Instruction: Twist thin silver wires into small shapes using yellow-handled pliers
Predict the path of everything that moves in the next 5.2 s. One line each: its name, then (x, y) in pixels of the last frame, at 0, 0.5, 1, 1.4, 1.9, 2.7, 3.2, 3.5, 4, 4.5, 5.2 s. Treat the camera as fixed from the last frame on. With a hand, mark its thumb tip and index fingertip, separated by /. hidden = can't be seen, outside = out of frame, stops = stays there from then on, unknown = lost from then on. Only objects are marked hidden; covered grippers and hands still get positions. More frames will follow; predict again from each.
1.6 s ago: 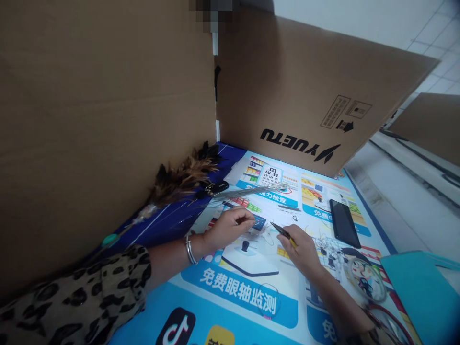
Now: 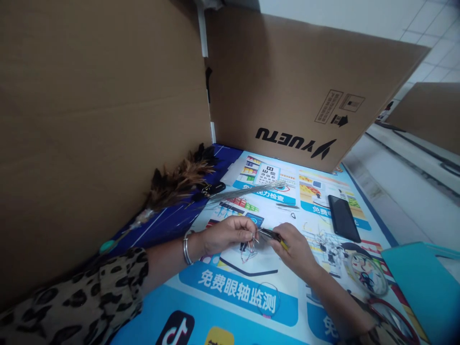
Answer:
small twisted silver wire shape: (252, 244) (258, 241) (260, 235) (259, 236) (260, 237) (259, 238) (256, 235) (255, 236) (257, 235) (259, 241) (260, 239)
right hand: (272, 241)/(272, 233) (276, 236)/(279, 231) (274, 237)/(278, 234) (274, 238)/(275, 233) (277, 236)/(280, 230) (272, 237)/(274, 233) (275, 236)/(277, 232) (275, 239)/(277, 233) (275, 237)/(275, 234) (268, 241)/(268, 242) (271, 238)/(273, 244)

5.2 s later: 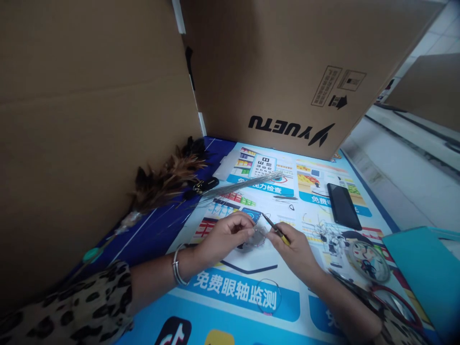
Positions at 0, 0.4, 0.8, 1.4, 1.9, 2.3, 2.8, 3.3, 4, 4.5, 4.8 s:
yellow-handled pliers: (280, 233) (276, 235) (278, 232) (284, 228) (285, 227) (284, 225) (284, 225) (290, 215) (300, 213) (289, 208) (288, 212)
small twisted silver wire shape: (257, 236) (256, 234) (258, 236) (261, 236) (261, 232) (260, 228) (261, 225) (267, 211) (272, 210) (274, 217) (275, 218)
left hand: (253, 230)/(250, 235) (251, 226)/(248, 232) (254, 231)/(252, 235) (255, 235)/(255, 237) (251, 227)/(252, 231) (250, 222)/(251, 225) (252, 219)/(251, 221) (259, 208)/(256, 211) (261, 204)/(264, 206) (265, 212)/(268, 214) (267, 214)/(271, 216)
right hand: (270, 234)/(272, 239) (267, 237)/(271, 243) (269, 234)/(270, 241) (275, 229)/(276, 235) (277, 227)/(280, 235) (276, 225)/(280, 234) (276, 224)/(279, 231) (286, 217)/(284, 223) (294, 211)/(291, 214) (282, 211)/(282, 216) (281, 216)/(278, 219)

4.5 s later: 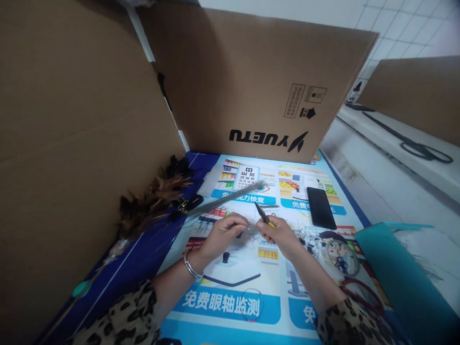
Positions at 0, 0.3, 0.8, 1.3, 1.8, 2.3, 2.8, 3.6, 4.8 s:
left hand: (244, 226)/(247, 227) (246, 228)/(249, 230) (247, 229)/(251, 231) (247, 229)/(250, 229) (249, 231)/(249, 232) (249, 233)/(252, 230) (251, 236)/(252, 225) (252, 235)/(253, 235) (252, 232)/(252, 229)
right hand: (259, 223)/(261, 227) (258, 228)/(257, 231) (258, 232)/(260, 233) (263, 228)/(265, 228) (264, 227)/(267, 228) (265, 226)/(267, 228) (266, 225)/(268, 227) (265, 225)/(267, 227) (262, 228)/(263, 229)

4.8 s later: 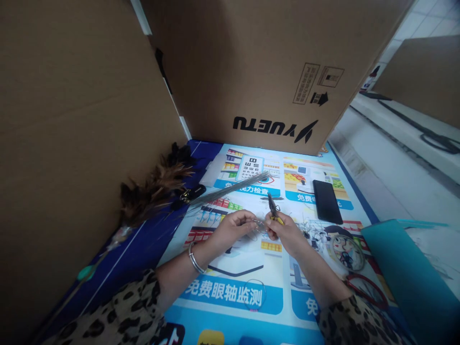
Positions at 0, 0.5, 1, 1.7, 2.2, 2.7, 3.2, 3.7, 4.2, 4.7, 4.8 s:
yellow-handled pliers: (275, 213) (274, 215) (273, 217) (272, 217) (272, 219) (271, 218) (276, 214) (277, 221) (274, 223) (278, 228) (278, 228)
small twisted silver wire shape: (261, 226) (260, 224) (258, 226) (258, 227) (257, 228) (257, 228) (256, 224) (254, 223) (253, 222) (263, 220) (267, 208)
left hand: (257, 224)/(257, 221) (255, 223)/(254, 220) (253, 221)/(253, 223) (253, 228)/(254, 221) (255, 228)/(255, 225) (254, 221)/(255, 224) (251, 218)/(252, 222) (249, 218)/(250, 220) (248, 216)/(249, 219) (259, 217)/(261, 216) (262, 207)/(265, 207)
right hand: (266, 221)/(268, 221) (266, 222)/(267, 224) (264, 225)/(265, 226) (264, 224)/(266, 225) (263, 225)/(264, 226) (263, 225)/(265, 227) (271, 218)/(270, 222) (275, 224)/(280, 220) (270, 226)/(276, 215) (268, 220)/(266, 217) (274, 210)/(272, 211)

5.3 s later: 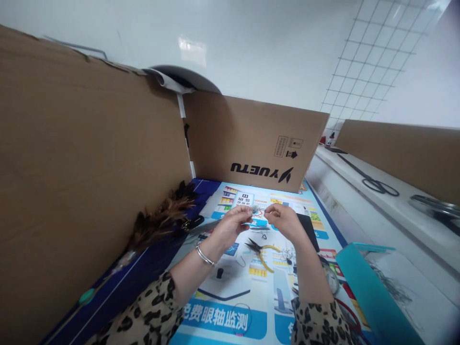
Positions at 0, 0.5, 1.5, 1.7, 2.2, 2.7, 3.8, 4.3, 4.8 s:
right hand: (266, 215)/(267, 216) (266, 210)/(267, 208) (263, 213)/(261, 211) (260, 211)/(259, 209) (257, 205)/(257, 202) (255, 214)/(250, 210) (266, 221)/(261, 218) (263, 215)/(259, 216) (267, 211)/(261, 211)

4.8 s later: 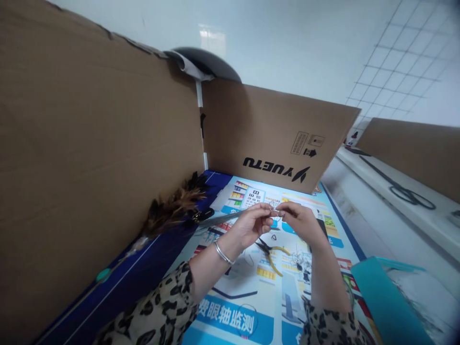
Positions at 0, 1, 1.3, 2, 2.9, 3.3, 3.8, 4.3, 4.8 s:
left hand: (271, 212)/(270, 209) (272, 214)/(270, 212) (272, 214)/(271, 212) (272, 214)/(271, 210) (275, 213)/(271, 213) (264, 205)/(265, 206) (271, 214)/(269, 211) (271, 210)/(268, 206) (274, 213)/(270, 207)
right hand: (284, 213)/(277, 211) (281, 206)/(280, 204) (284, 205)/(281, 204) (287, 201)/(283, 199) (286, 201)/(283, 199) (278, 205)/(276, 202) (279, 205)/(276, 205) (284, 204)/(282, 203) (281, 204)/(280, 203)

